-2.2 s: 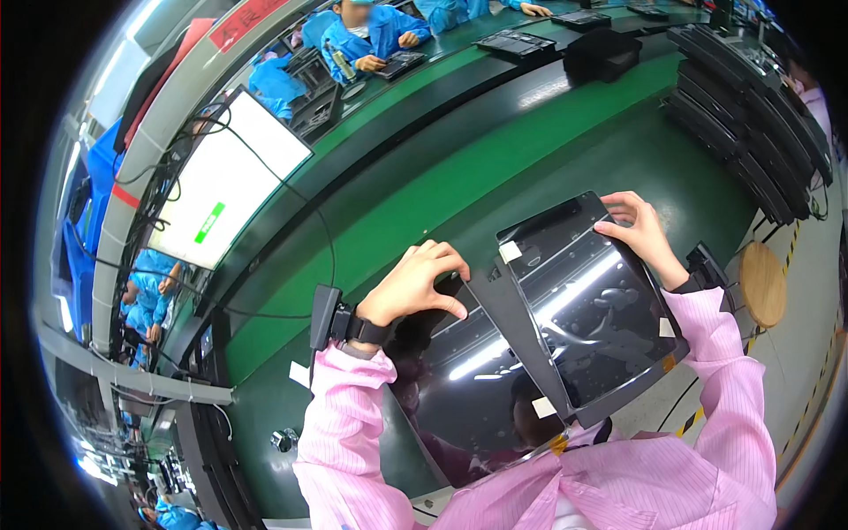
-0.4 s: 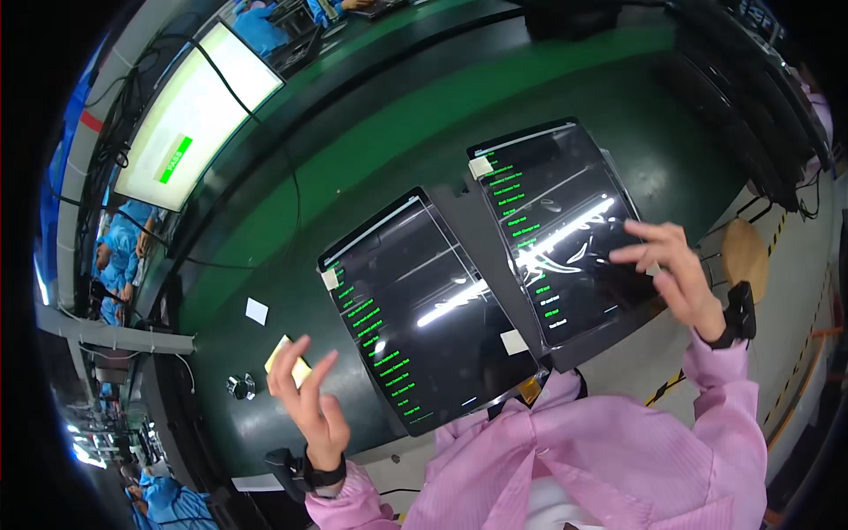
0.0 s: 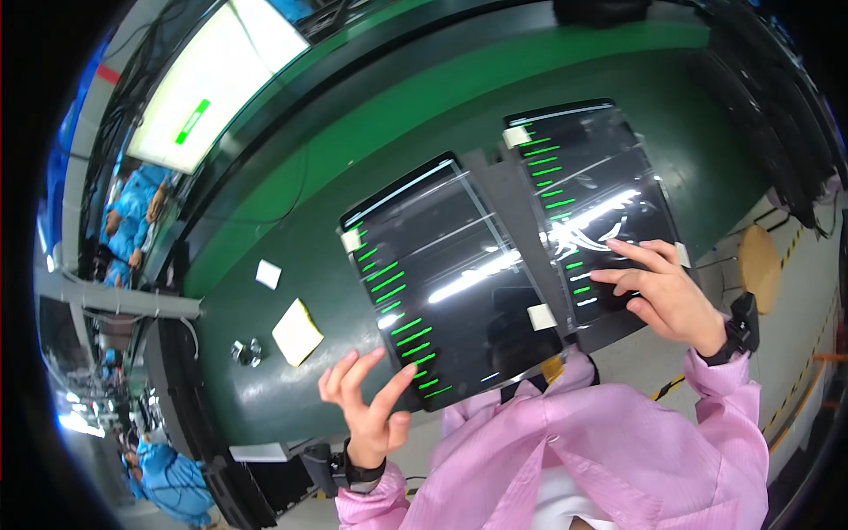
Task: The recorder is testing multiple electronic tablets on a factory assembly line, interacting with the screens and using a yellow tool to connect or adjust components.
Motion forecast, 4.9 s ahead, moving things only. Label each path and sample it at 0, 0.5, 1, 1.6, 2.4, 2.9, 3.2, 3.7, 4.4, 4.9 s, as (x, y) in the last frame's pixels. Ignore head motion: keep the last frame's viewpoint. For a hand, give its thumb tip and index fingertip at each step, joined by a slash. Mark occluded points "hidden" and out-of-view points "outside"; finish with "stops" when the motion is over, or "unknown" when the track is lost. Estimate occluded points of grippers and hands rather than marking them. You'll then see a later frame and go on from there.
left hand: (407, 412)/(410, 371) (374, 371)/(374, 326) (399, 412)/(415, 366) (465, 419)/(359, 337) (356, 224)/(369, 198) (408, 269)/(424, 258) (401, 190)/(419, 181) (445, 326)/(462, 288) (507, 400)/(519, 352) (453, 398)/(461, 338)
right hand: (631, 305)/(622, 290) (678, 296)/(668, 290) (685, 314)/(673, 308) (707, 268)/(711, 233) (671, 124)/(649, 111) (648, 163)/(634, 171) (596, 112)/(582, 101) (591, 144)/(575, 133) (705, 289)/(683, 280) (702, 282)/(681, 272)

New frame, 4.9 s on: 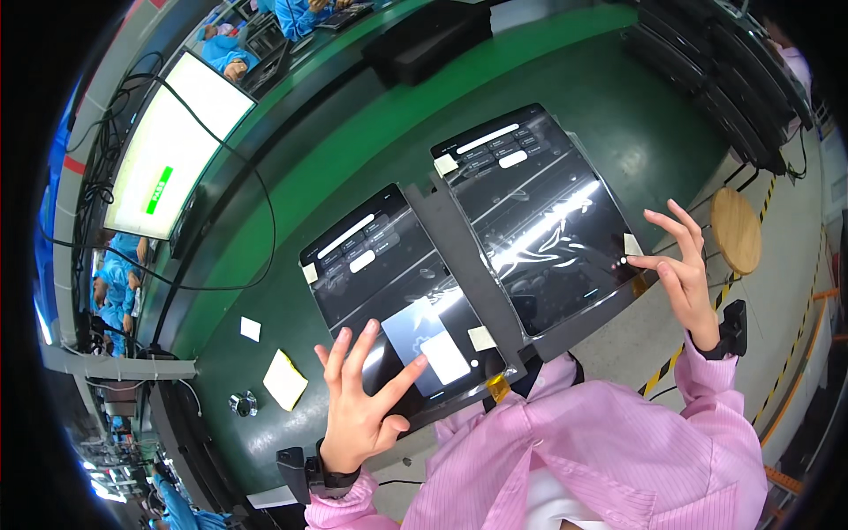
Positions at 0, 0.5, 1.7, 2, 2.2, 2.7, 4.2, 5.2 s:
left hand: (413, 421)/(420, 364) (360, 350)/(373, 311) (409, 409)/(428, 364) (438, 419)/(450, 371) (467, 426)/(477, 372) (402, 392)/(414, 339) (429, 361)/(437, 300) (557, 244)/(542, 163)
right hand: (659, 266)/(636, 260) (650, 237)/(626, 234) (566, 209)/(550, 205) (574, 200)/(555, 198) (595, 209)/(574, 206) (604, 195)/(584, 191) (671, 249)/(668, 261) (651, 278)/(641, 291)

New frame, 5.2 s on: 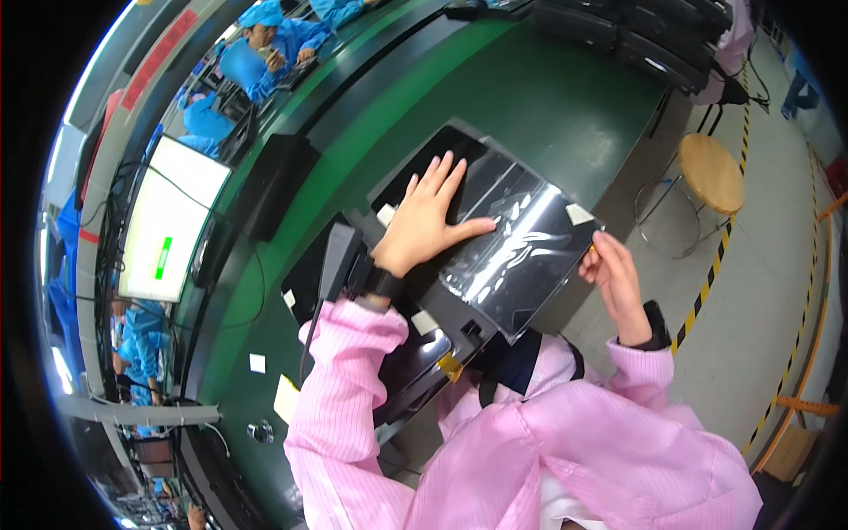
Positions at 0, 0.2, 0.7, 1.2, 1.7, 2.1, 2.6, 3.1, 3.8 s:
black tablet with protective film: (398, 338) (398, 338) (398, 338) (398, 338) (364, 298) (313, 151) (270, 232) stops
black tablet with wrinkled film: (497, 232) (497, 232) (497, 232) (497, 232) (498, 205) (385, 76) (308, 170) stops
dark foam tray: (444, 305) (444, 305) (444, 305) (444, 305) (404, 253) (349, 116) (291, 208) stops
test card with yellow tab: (450, 367) (450, 367) (455, 364) (602, 313) (610, 167) (503, 96) (396, 53) (517, 330) (512, 312)
test card with yellow tab: (592, 249) (608, 293) (618, 312) (627, 330) (640, 177) (532, 96) (420, 45) (547, 337) (540, 327)
left hand: (490, 229)/(461, 161) (491, 227)/(459, 159) (362, 244)/(329, 217) (331, 282)/(294, 258) (352, 362)/(322, 343) (306, 176)/(306, 181) (282, 198)/(279, 181) (474, 367)/(436, 303) (461, 343)/(442, 295)
right hand: (600, 237)/(593, 252) (611, 293)/(611, 307) (462, 361)/(463, 367) (615, 304)/(606, 325) (627, 155)/(627, 183) (462, 24)/(464, 40) (416, 46)/(419, 66) (531, 327)/(519, 338) (517, 316)/(510, 325)

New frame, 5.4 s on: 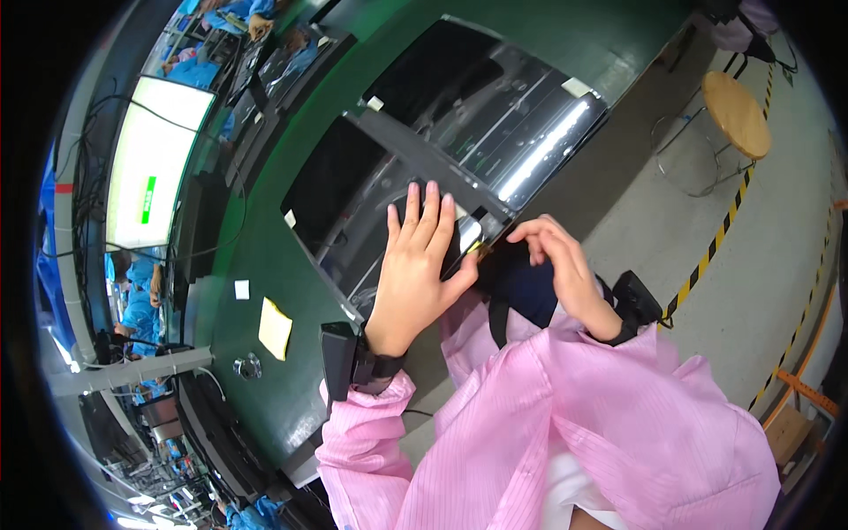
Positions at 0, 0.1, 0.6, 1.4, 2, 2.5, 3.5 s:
test card with yellow tab: hidden hidden (622, 151) (609, 143) (605, 133) (594, 129) hidden
left hand: (467, 256)/(450, 194) (462, 247)/(453, 194) (531, 130)/(531, 92) unknown
right hand: (540, 230)/(518, 243) (605, 194)/(582, 200) (620, 143)/(620, 134) (617, 137)/(625, 144) (615, 128)/(628, 139) (599, 118)/(608, 128) (614, 55)/(600, 58)

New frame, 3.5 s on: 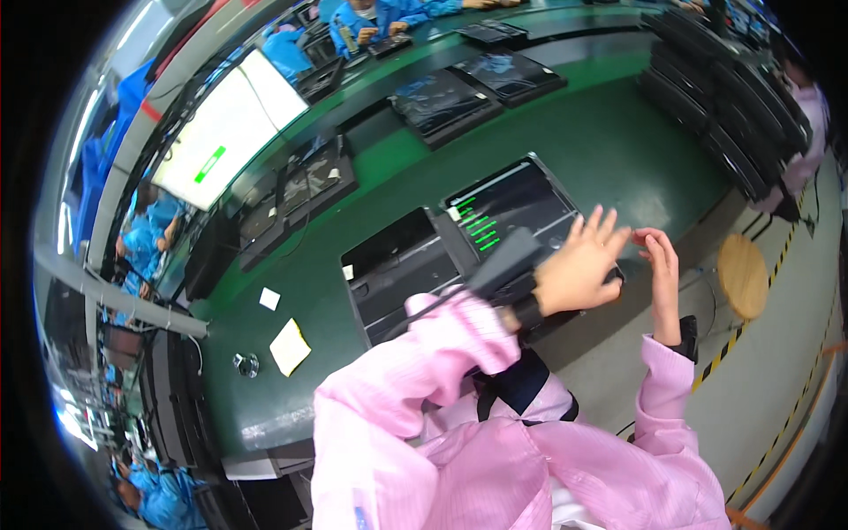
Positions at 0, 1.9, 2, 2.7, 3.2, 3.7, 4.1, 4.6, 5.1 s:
black tablet with smudged film: (404, 272) (404, 272) (404, 272) (404, 272) (419, 293) (383, 142) (354, 142) (338, 147) (377, 245)
black tablet with smudged film: (523, 225) (523, 225) (523, 225) (523, 225) (540, 243) (504, 101) (431, 99) (412, 101) (502, 205)
dark foam tray: (457, 252) (457, 252) (457, 252) (457, 252) (473, 260) (440, 116) (390, 120) (372, 123) (433, 218)
test card with yellow tab: (500, 363) (500, 363) (500, 363) (500, 363) (507, 372) (455, 196) (395, 162) (378, 164) (459, 329)
test card with yellow tab: hidden hidden hidden hidden hidden (582, 132) (478, 107) (460, 100) (568, 240)
left hand: (611, 281)/(619, 231) (372, 335)/(376, 309) (351, 338)/(357, 313) (359, 385)/(364, 352) (351, 345)/(383, 342) (310, 177)/(347, 181) (293, 164)/(312, 177) (297, 189)/(316, 194) (327, 339)/(348, 326)
right hand: (650, 238)/(639, 236) (612, 236)/(599, 216) (613, 237)/(601, 216) (594, 286)/(603, 221) (632, 211)/(612, 236) (570, 69)/(563, 103) (468, 71)/(473, 89) (464, 84)/(459, 103) (590, 211)/(572, 207)

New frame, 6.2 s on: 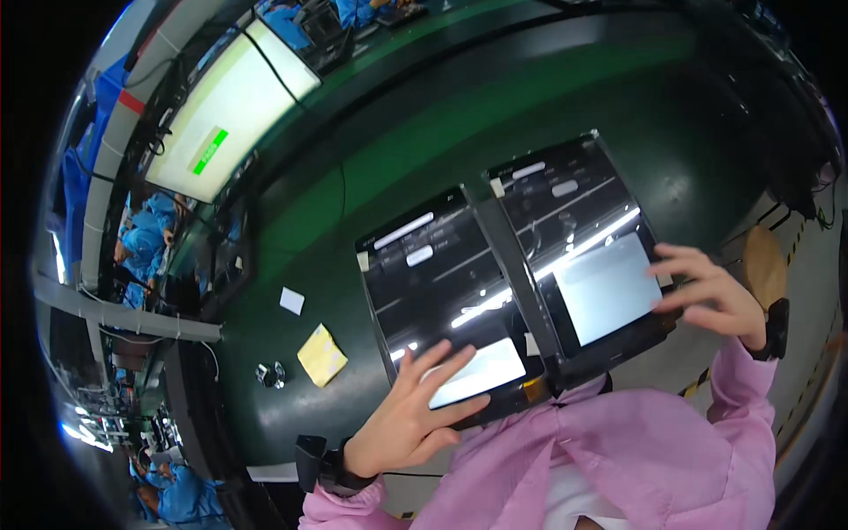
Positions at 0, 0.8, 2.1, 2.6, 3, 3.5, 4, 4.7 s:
left hand: (459, 421)/(481, 392) (452, 412)/(454, 351) unknown
right hand: (682, 307)/(665, 288) (656, 297)/(655, 242) (603, 158)/(593, 148) (667, 243)/(656, 211) (662, 300)/(656, 240) (657, 258)/(647, 238) (620, 241)/(608, 237) (653, 238)/(642, 232)

